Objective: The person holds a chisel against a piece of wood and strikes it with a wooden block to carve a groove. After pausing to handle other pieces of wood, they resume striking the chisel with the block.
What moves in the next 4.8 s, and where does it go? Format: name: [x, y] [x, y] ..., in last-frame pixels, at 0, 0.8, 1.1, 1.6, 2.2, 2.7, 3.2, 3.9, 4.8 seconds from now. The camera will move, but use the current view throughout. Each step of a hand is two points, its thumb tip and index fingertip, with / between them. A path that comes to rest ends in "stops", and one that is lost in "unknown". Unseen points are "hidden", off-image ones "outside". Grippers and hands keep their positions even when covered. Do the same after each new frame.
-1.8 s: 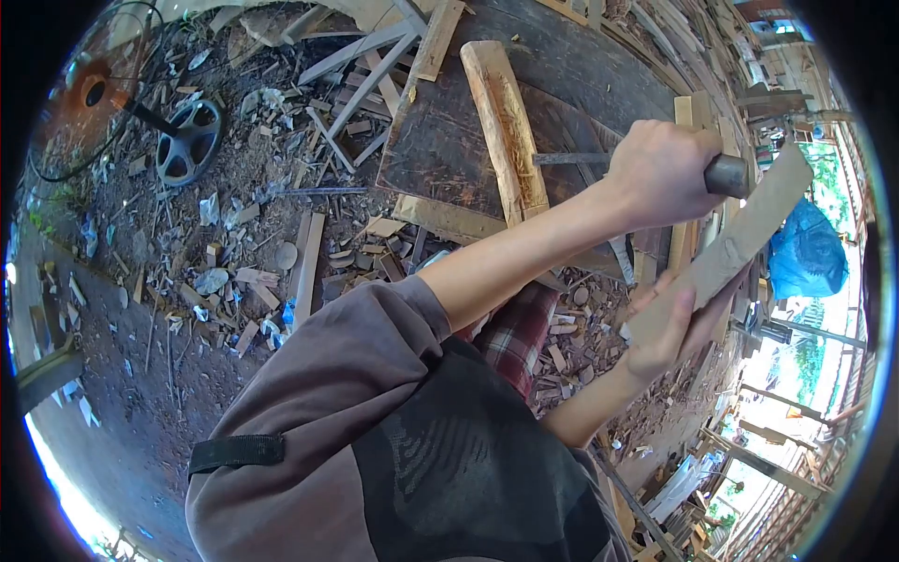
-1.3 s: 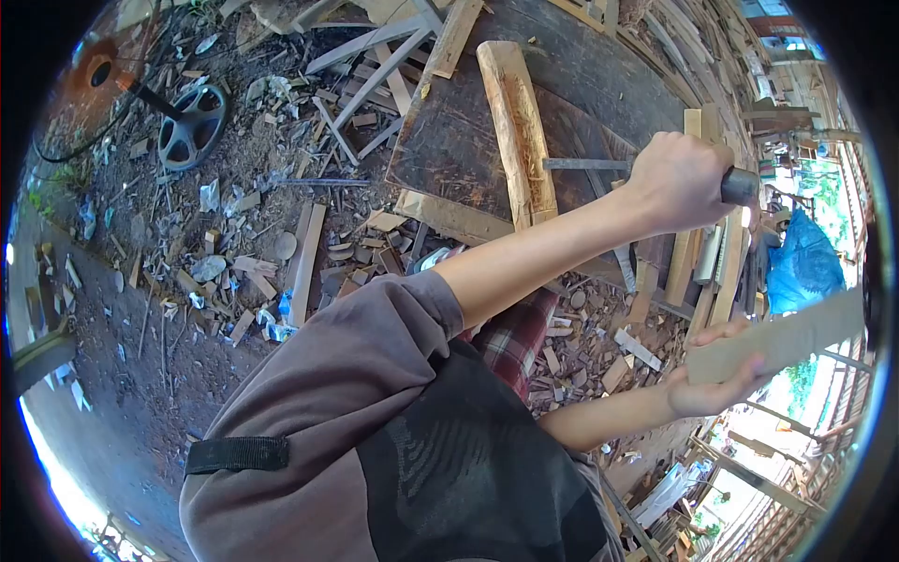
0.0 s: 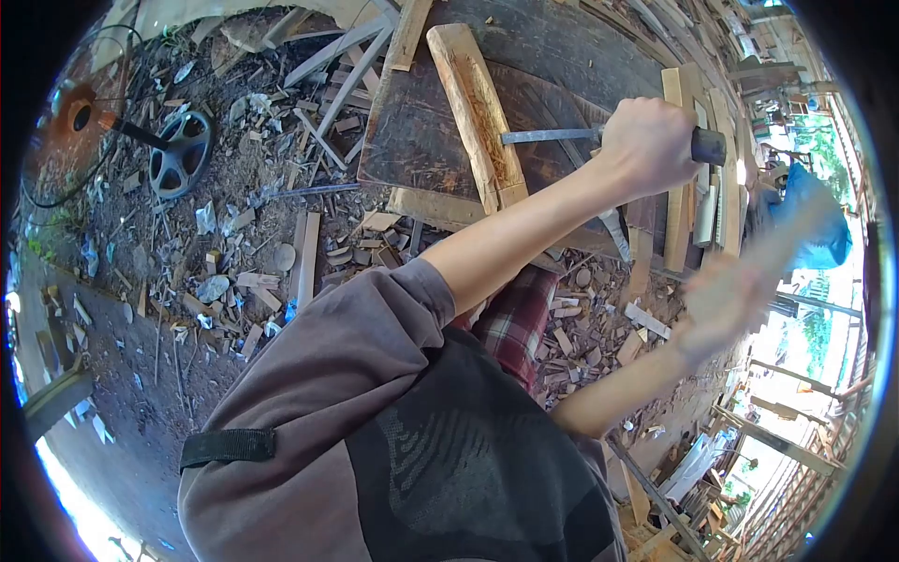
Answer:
metal chisel with dark round handle: [604, 136] [622, 152] [645, 169] [645, 168] [645, 147] [649, 143] [647, 140] [648, 144] [639, 143]
flat rectangular wooden block: [770, 256] [731, 268] [736, 298] [725, 299] [795, 294] [765, 217] [757, 201] [754, 192] [758, 202]
wood piece with carved groove: [479, 118] [498, 117] [487, 121] stops
left hand: [689, 157]/[674, 146] [698, 199]/[693, 178] [722, 223]/[722, 198] [729, 204]/[717, 175] [731, 164]/[715, 141] [731, 156]/[715, 131] [724, 148]/[710, 123] [722, 154]/[706, 135] [711, 147]/[698, 134]
right hand: [756, 279]/[761, 244] [727, 302]/[730, 273] [731, 329]/[725, 307] [720, 330]/[709, 315] [778, 320]/[778, 283] [774, 252]/[784, 222] [770, 234]/[773, 206] [760, 221]/[784, 196] [772, 251]/[772, 204]

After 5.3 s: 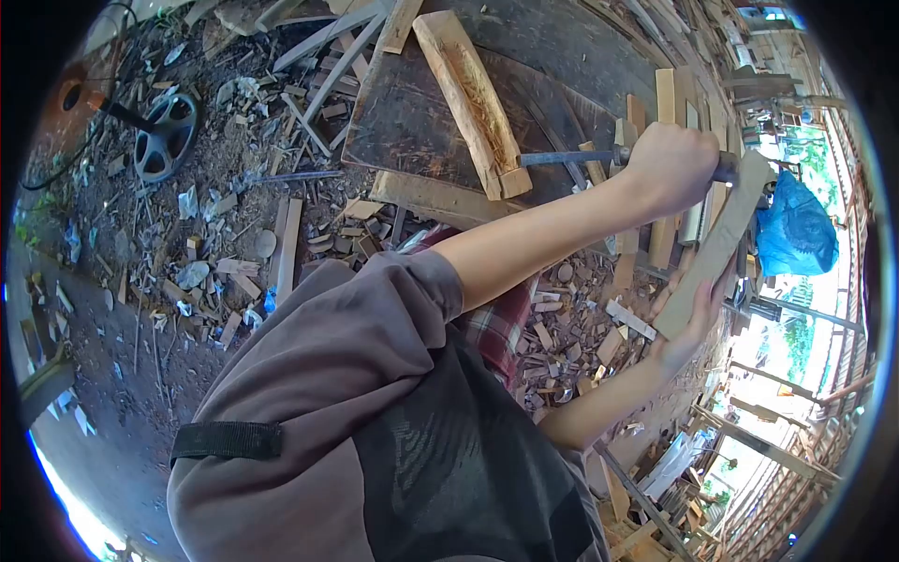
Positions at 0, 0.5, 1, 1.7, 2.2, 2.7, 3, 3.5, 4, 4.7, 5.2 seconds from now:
metal chisel with dark round handle: [622, 156] [622, 145] [620, 148] [618, 147] [607, 136] [600, 139] [597, 143] [585, 145] [601, 147] [607, 144] [608, 136]
flat rectangular wooden block: [719, 249] [722, 262] [715, 259] [738, 214] [770, 228] [771, 295] [772, 309] [688, 209] [727, 283] [723, 281] [710, 220]
left hand: [700, 176]/[691, 165] [705, 174]/[694, 153] [712, 177]/[695, 152] [706, 175]/[691, 154] [692, 147]/[676, 131] [688, 156]/[673, 138] [684, 161]/[667, 144] [672, 168]/[656, 152] [691, 190]/[676, 168] [701, 180]/[681, 154] [692, 168]/[675, 154]
right hand: [711, 279]/[728, 250] [713, 293]/[723, 266] [711, 288]/[726, 260] [734, 267]/[742, 242] [763, 261]/[752, 239] [740, 306]/[739, 261] [753, 311]/[751, 268] [680, 253]/[740, 233] [712, 309]/[733, 287] [707, 306]/[727, 284] [703, 245]/[700, 217]

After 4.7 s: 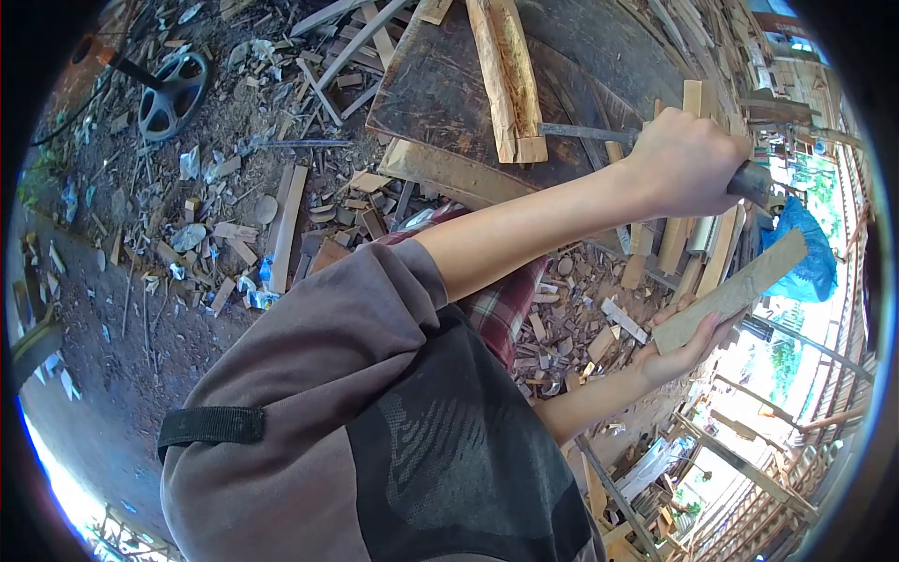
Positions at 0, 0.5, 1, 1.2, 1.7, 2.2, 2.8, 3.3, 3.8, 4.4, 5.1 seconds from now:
metal chisel with dark round handle: [645, 145] [643, 137] [632, 137] [620, 133] [621, 142] [628, 135] [625, 129] [620, 129] [605, 134] [603, 126] [588, 142]
flat rectangular wooden block: [736, 295] [734, 235] [772, 258] [713, 206] [728, 247] [736, 265] [778, 287] [797, 324] [720, 223] [726, 220] [735, 291]
left hand: [730, 195]/[715, 167] [721, 182]/[706, 166] [699, 171]/[687, 158] [691, 170]/[681, 156] [700, 183]/[690, 168] [718, 180]/[703, 158] [720, 172]/[702, 152] [702, 171]/[686, 156] [683, 181]/[672, 164] [694, 170]/[681, 152] [664, 202]/[664, 178]
right hand: [721, 317]/[739, 298] [727, 258]/[724, 230] [751, 290]/[771, 265] [703, 241]/[757, 226] [706, 269]/[750, 253] [714, 292]/[744, 274] [757, 324]/[774, 297] [762, 319]/[771, 287] [706, 261]/[747, 237] [694, 266]/[734, 244] [713, 314]/[742, 293]

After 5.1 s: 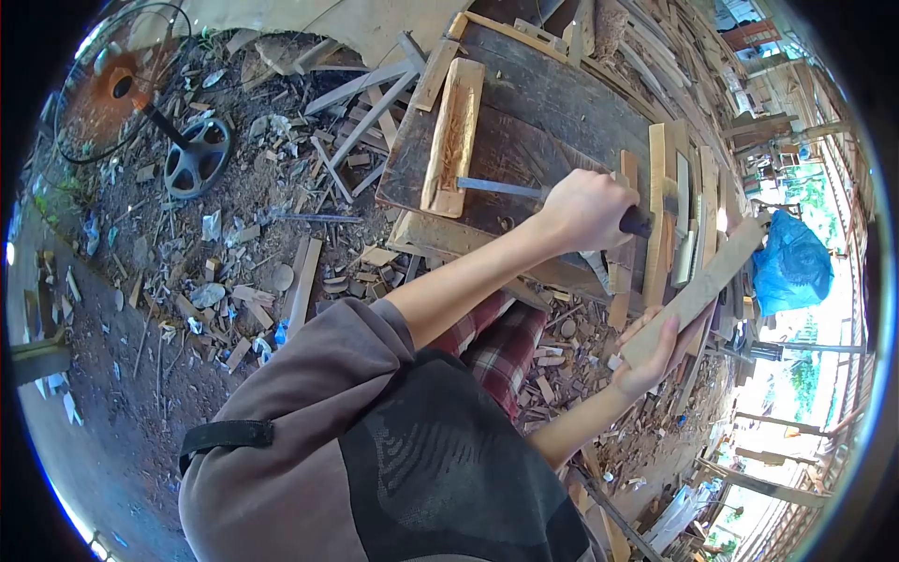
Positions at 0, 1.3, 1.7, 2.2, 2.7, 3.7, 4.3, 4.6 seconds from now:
metal chisel with dark round handle: [551, 195] [563, 119] [632, 158] [574, 94] [457, 66] [204, 143] [291, 167] [328, 155]
flat rectangular wooden block: [700, 294] [635, 316] [644, 309] [639, 324] [623, 316] [625, 313] [611, 306] [616, 310]
wood piece with carved groove: [452, 136] [452, 136] [452, 136] [452, 136] [456, 136] [233, 125] [326, 151] [360, 139]
left hand: [621, 233]/[618, 213] [607, 104]/[593, 115] [659, 189]/[643, 176] [616, 57]/[615, 58] [498, 100]/[474, 70] [244, 119]/[210, 110] [334, 146]/[315, 140] [379, 141]/[353, 119]
right hand: [679, 316]/[710, 296] [615, 342]/[648, 322] [620, 336]/[656, 318] [620, 346]/[653, 333] [599, 343]/[640, 326] [600, 346]/[641, 331] [586, 340]/[629, 323] [588, 341]/[633, 327]

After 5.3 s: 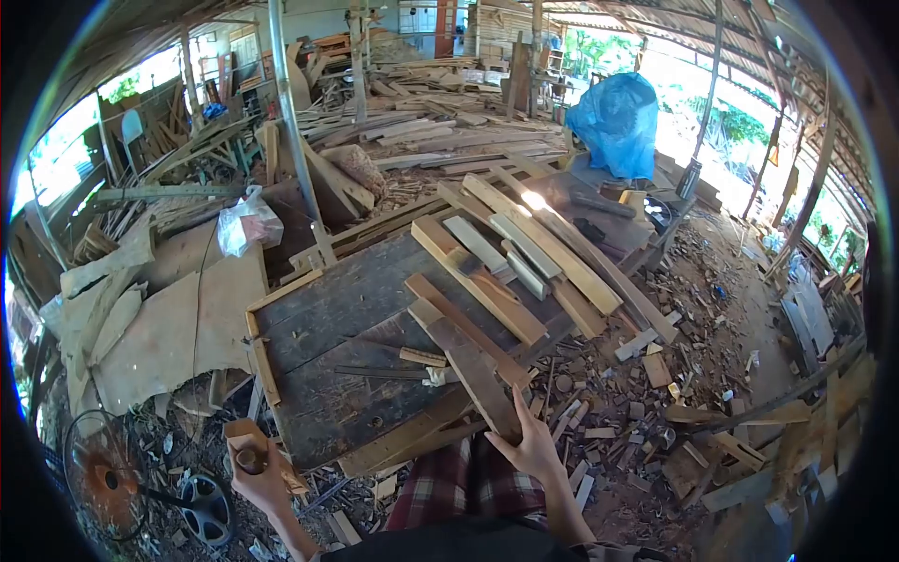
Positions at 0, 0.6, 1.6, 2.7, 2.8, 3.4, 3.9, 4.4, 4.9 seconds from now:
metal chisel with dark round handle: [251, 459] [311, 342] [325, 425] [300, 415] [323, 425] [323, 430] [322, 425] [294, 403] [252, 380]
flat rectangular wooden block: [478, 377] [474, 406] [463, 410] [448, 418] [446, 422] stops
wood piece with carved groove: [264, 454] [343, 387] [356, 383] stops
left hand: [268, 444]/[231, 437] [335, 342]/[304, 353] [360, 399]/[345, 392] [322, 407]/[315, 405] [348, 407]/[336, 401] [364, 409]/[355, 400] [367, 420]/[364, 399] [308, 401]/[301, 399] [281, 364]/[281, 366]
right hand: [491, 435]/[523, 382] [484, 447]/[510, 392] [476, 448]/[501, 393] [462, 454]/[483, 397] [461, 455]/[481, 399] [462, 455]/[482, 399] [461, 459]/[480, 403] [463, 459]/[482, 401] [457, 457]/[475, 400]

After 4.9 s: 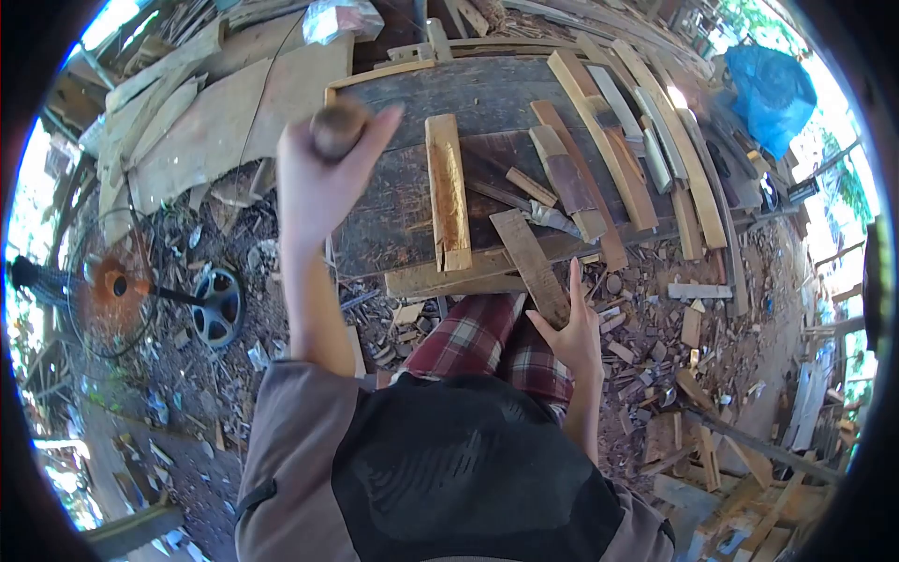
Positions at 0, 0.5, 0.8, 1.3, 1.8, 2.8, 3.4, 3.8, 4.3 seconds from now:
metal chisel with dark round handle: [337, 138] [448, 96] [447, 103] [490, 127] [518, 142] [550, 147] [525, 147] [514, 146] [557, 183]
flat rectangular wooden block: [532, 267] [551, 265] [550, 262] [552, 262] [717, 213] [641, 207] [523, 197] [535, 184] [522, 178]
left hand: [393, 121]/[387, 127] [505, 66]/[494, 86] [494, 82]/[478, 105] [537, 120]/[512, 135] [561, 140]/[543, 142] [596, 152]/[586, 139] [569, 154]/[550, 154] [561, 154]/[536, 156] [597, 197]/[579, 189]
right hand: [533, 315]/[579, 259] [548, 312]/[598, 261] [547, 309]/[598, 257] [549, 312]/[603, 257] [635, 271]/[678, 223] [619, 257]/[647, 222] [506, 220]/[529, 197] [529, 209]/[534, 190] [519, 219]/[532, 194]

